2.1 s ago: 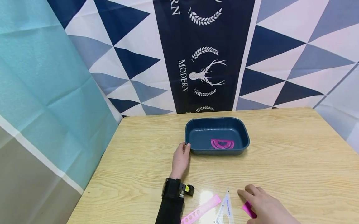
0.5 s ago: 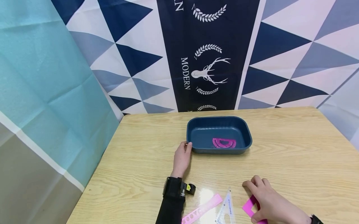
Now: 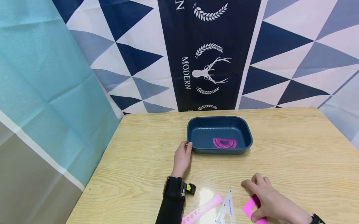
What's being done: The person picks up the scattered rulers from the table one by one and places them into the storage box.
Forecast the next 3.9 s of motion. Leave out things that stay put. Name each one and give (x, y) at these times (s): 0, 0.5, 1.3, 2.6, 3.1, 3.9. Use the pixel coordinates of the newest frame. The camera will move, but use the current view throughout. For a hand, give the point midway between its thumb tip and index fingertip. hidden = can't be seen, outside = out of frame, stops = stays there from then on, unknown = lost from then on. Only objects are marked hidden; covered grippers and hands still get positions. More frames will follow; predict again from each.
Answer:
pink triangle ruler: (252, 209) (250, 208) (251, 205) (244, 199) (241, 181) (239, 154)
right hand: (251, 202) (249, 201) (257, 204) (258, 197) (254, 181) (246, 153)

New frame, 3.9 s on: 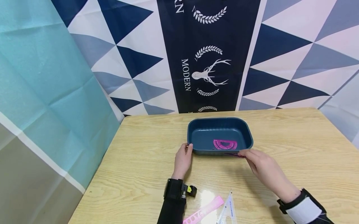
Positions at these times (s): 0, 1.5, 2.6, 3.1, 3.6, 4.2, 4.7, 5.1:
pink triangle ruler: (239, 156) (227, 145) stops
right hand: (247, 154) (240, 147) (239, 149) (238, 150) (239, 151) (236, 147) (237, 144) (239, 150)

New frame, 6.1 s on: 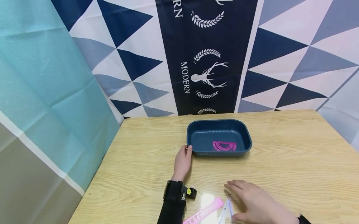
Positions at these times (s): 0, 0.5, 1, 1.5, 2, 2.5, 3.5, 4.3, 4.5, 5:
right hand: (232, 202) (226, 214) (229, 217) (232, 220) (231, 221) (235, 218) (230, 222) (225, 223) (225, 223) (229, 221)

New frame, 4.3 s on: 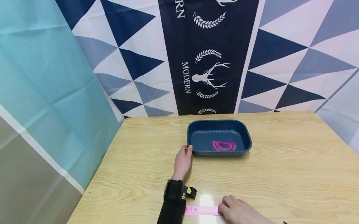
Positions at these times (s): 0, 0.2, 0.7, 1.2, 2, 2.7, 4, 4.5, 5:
clear triangle ruler: hidden hidden hidden (227, 205) (224, 160) (223, 147) (219, 146) stops
right hand: (224, 222) (225, 222) (228, 220) (235, 206) (235, 161) (234, 149) (228, 148) (228, 149) (225, 159)

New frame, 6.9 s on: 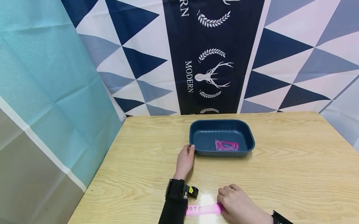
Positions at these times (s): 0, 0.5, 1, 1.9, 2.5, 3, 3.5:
pink straight stencil ruler: (205, 209) (208, 209) (209, 211) (214, 187) (220, 157) (225, 145) (230, 149)
right hand: (227, 207) (233, 206) (235, 202) (239, 182) (247, 160) (253, 149) (250, 150)

